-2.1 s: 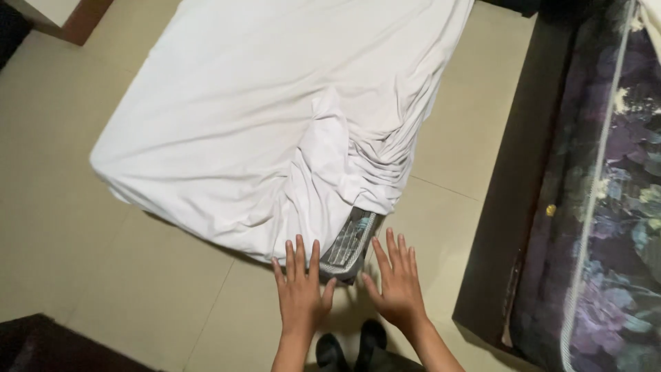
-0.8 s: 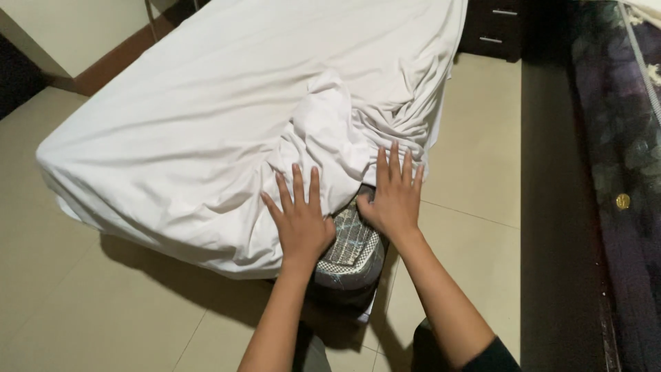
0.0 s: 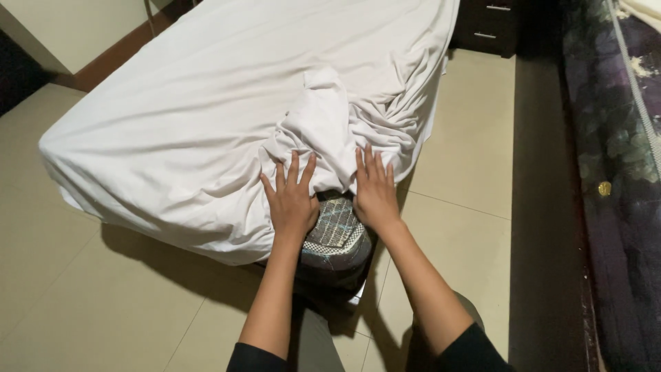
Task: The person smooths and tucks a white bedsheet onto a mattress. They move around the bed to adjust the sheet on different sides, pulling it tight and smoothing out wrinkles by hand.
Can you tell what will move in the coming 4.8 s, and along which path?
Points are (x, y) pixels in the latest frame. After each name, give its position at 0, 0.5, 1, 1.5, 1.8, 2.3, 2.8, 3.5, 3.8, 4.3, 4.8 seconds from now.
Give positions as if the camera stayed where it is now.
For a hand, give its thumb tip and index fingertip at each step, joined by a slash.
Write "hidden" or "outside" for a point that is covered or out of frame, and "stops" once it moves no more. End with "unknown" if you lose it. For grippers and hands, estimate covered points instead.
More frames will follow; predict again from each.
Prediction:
white bedsheet: (279, 93) (273, 99) (269, 100) (260, 110) (253, 119) (260, 122) (266, 117) (267, 115) (266, 115) (269, 105) (261, 116)
left hand: (310, 198)/(312, 155) (306, 255)/(309, 218) (306, 252)/(307, 214) (302, 278)/(322, 224) (300, 305)/(315, 261) (305, 296)/(316, 235) (301, 302)/(318, 249) (301, 356)/(315, 279) (333, 285)/(319, 234) (322, 260)/(334, 238) (320, 298)/(329, 274)
right hand: (363, 191)/(361, 148) (389, 279)/(377, 225) (359, 275)/(385, 209) (352, 237)/(353, 194) (376, 302)/(367, 237) (356, 324)/(360, 244) (371, 315)/(352, 261) (355, 365)/(340, 293) (340, 283)/(364, 207) (346, 268)/(350, 219) (338, 307)/(337, 261)

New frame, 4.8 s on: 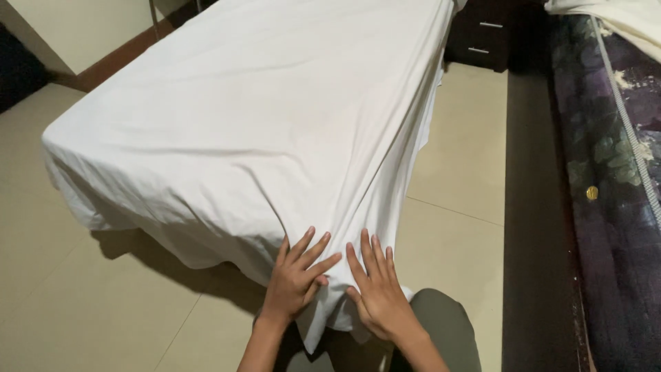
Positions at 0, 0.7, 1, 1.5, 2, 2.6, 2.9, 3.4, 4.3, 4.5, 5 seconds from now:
white bedsheet: (289, 103) (292, 100) (296, 103) (307, 100) (306, 95) (327, 58) stops
left hand: (331, 276)/(341, 254) (321, 250)/(332, 230) (320, 248)/(328, 225) (309, 249)/(319, 228) (323, 216)/(317, 187) (316, 260)/(296, 213) outside/(221, 298) unknown
right hand: (348, 285)/(350, 242) (330, 272)/(345, 223) (335, 265)/(340, 222) (319, 260)/(337, 219) (316, 257)/(336, 213) (325, 307)/(341, 252) (358, 361)/(375, 296) unknown

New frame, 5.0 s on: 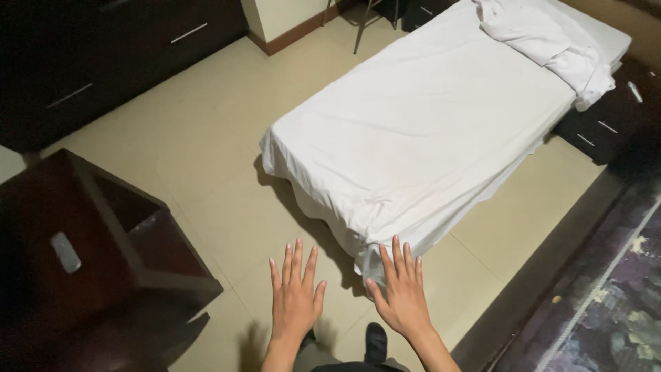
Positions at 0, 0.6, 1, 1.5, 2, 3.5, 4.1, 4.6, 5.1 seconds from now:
left hand: (323, 283)/(313, 247) (223, 271)/(213, 234) (211, 236)/(199, 202) (207, 151)/(199, 124) (191, 95)/(196, 69) (187, 32)/(201, 10) (184, 42)/(203, 28) (213, 85)/(236, 74) (254, 125)/(279, 110)
right hand: (369, 280)/(384, 245) (297, 267)/(320, 230) (279, 224)/(297, 189) (267, 150)/(281, 122) (246, 108)/(259, 84) (205, 51)/(227, 38) (188, 64)/(214, 58) (216, 104)/(247, 97) (256, 130)/(286, 119)

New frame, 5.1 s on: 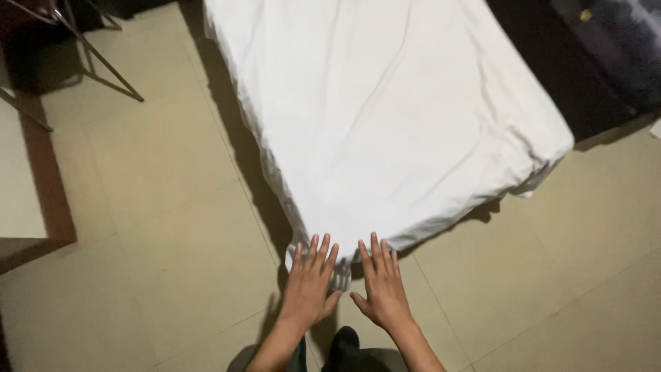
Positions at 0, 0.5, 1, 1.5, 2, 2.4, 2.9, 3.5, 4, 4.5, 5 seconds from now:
white bedsheet: (372, 83) (372, 83) (388, 115) (396, 94) (390, 86) (402, 98) (397, 92) (395, 90) (404, 100) (409, 107) (399, 98)
left hand: (340, 293)/(334, 243) (334, 254)/(327, 210) (332, 239)/(328, 198) (333, 203)/(334, 181) (327, 204)/(330, 180) (322, 217)/(326, 192) (317, 224)/(317, 193) (315, 215)/(326, 202) (308, 217)/(320, 201) (319, 227)/(323, 189) (323, 222)/(321, 185)
right hand: (351, 295)/(360, 239) (332, 257)/(339, 210) (330, 236)/(333, 187) (330, 211)/(330, 174) (333, 199)/(333, 173) (328, 212)/(325, 190) (329, 228)/(331, 184) (335, 205)/(334, 182) (326, 212)/(329, 187) (313, 227)/(330, 185) (317, 225)/(327, 182)

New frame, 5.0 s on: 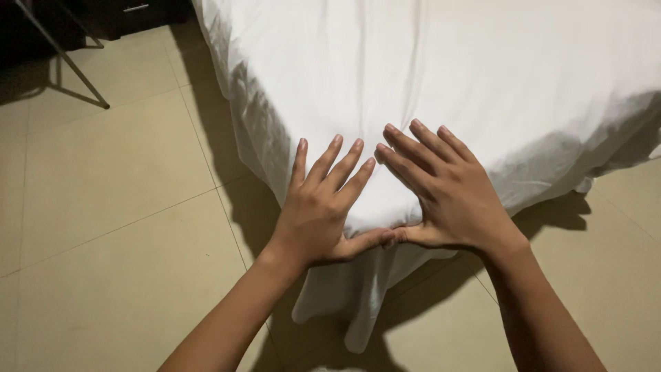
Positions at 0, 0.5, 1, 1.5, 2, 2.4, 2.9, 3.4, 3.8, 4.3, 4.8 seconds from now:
white bedsheet: (418, 67) (407, 66) (396, 56) outside stops
left hand: (391, 235)/(368, 160) (371, 199)/(376, 175) (374, 227)/(366, 179) (363, 213)/(363, 170) (272, 363)/(250, 249) unknown
right hand: (381, 244)/(380, 147) (375, 212)/(362, 152) (381, 213)/(367, 159) (366, 222)/(362, 150) outside/(442, 296) unknown

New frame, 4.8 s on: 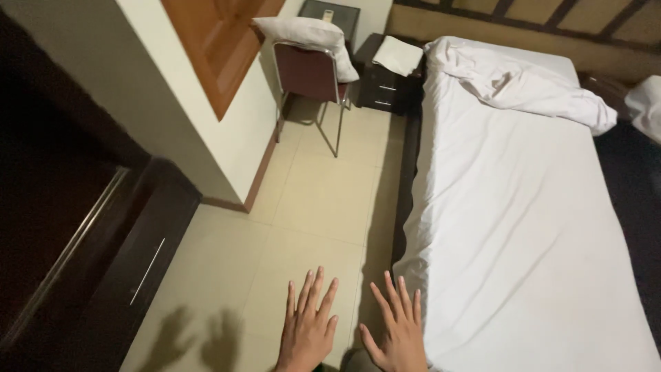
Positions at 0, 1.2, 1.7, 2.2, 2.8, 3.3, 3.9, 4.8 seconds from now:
white bedsheet: (522, 202) (522, 202) (522, 202) (522, 202) (522, 202) (522, 202) (522, 202) (483, 191)
left hand: (336, 317)/(334, 278) (390, 159)/(385, 132) (371, 123)/(380, 98) (400, 105)/(411, 86) (404, 84)/(419, 69) (397, 81)/(417, 76) (405, 138)/(422, 136) (423, 155)/(432, 153)
right hand: (361, 324)/(376, 283) (405, 167)/(423, 143) (385, 133)/(409, 119) (405, 114)/(429, 104) (420, 89)/(443, 80) (409, 95)/(432, 95) (409, 143)/(431, 144) (421, 164)/(437, 159)

